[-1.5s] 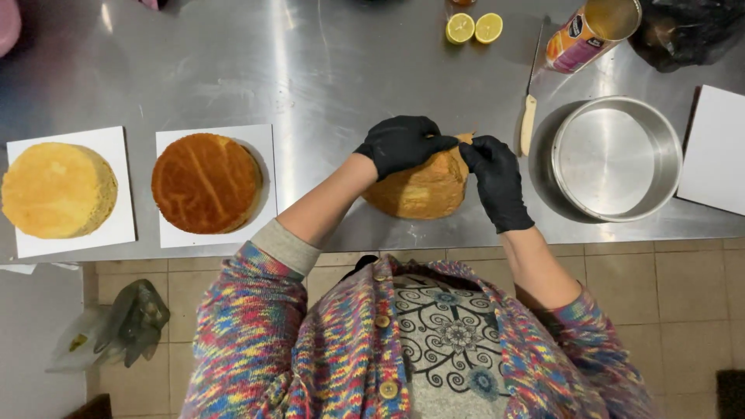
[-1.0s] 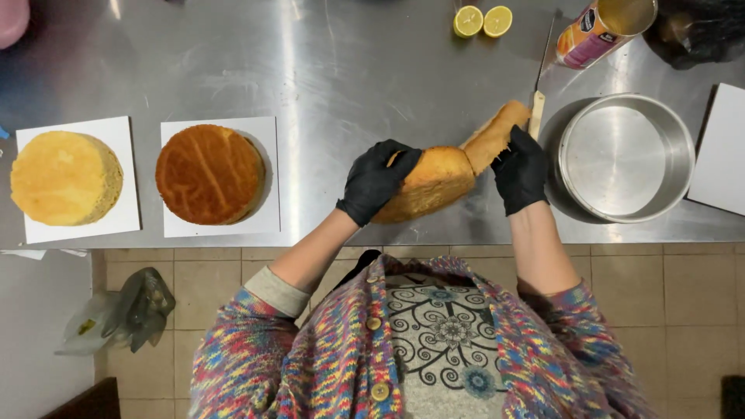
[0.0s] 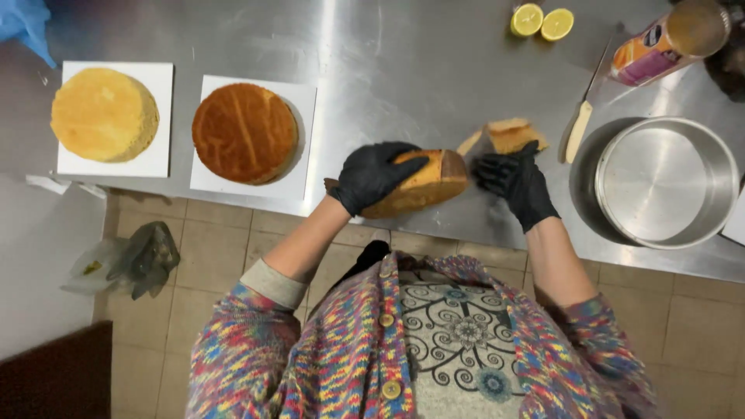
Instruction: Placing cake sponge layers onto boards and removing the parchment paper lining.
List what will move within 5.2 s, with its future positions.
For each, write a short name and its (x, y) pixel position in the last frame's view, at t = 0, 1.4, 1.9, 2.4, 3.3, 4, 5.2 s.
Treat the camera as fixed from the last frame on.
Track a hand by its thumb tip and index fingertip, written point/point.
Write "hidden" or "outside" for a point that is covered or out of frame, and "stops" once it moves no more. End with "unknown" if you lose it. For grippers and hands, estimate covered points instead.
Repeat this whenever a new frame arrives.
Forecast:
golden sponge cake layer: (413, 184) (418, 190) (408, 195) (452, 178) (448, 178) (457, 174) (397, 168)
browned parchment paper lining: (508, 136) (475, 156) (463, 144) (507, 133) (482, 146) (542, 133) (450, 144)
left hand: (420, 172)/(424, 158) (423, 168)/(417, 157) (433, 156)/(424, 152) (483, 174)/(471, 157) (468, 167)/(460, 158) (451, 165)/(452, 156) (406, 154)/(381, 91)
right hand: (529, 141)/(495, 151) (503, 150)/(499, 149) (472, 155)/(471, 160) (525, 133)/(523, 138) (480, 168)/(487, 149) (573, 112)/(563, 109) (438, 171)/(436, 155)

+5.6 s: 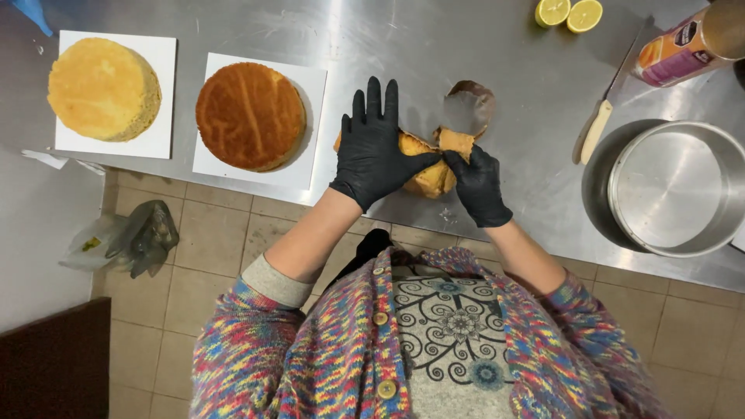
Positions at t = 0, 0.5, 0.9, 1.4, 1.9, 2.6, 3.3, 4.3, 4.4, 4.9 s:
golden sponge cake layer: (407, 161) (409, 158) (406, 159) (409, 157) (397, 162) (394, 168) (462, 144) (514, 259) hidden hidden
browned parchment paper lining: (456, 137) (448, 132) (450, 132) (454, 125) (481, 101) (438, 124) (719, 213) outside outside outside
left hand: (436, 162)/(390, 80) (428, 153)/(379, 74) (424, 155)/(381, 76) (425, 155)/(388, 78) (417, 153)/(387, 74) (424, 187)/(412, 97) (541, 127)/(497, 104) outside outside outside
right hand: (447, 156)/(446, 145) (453, 168)/(461, 162) (465, 163)/(469, 151) (468, 151)/(472, 148) (484, 138)/(491, 129) (460, 123)/(460, 120) outside outside outside outside

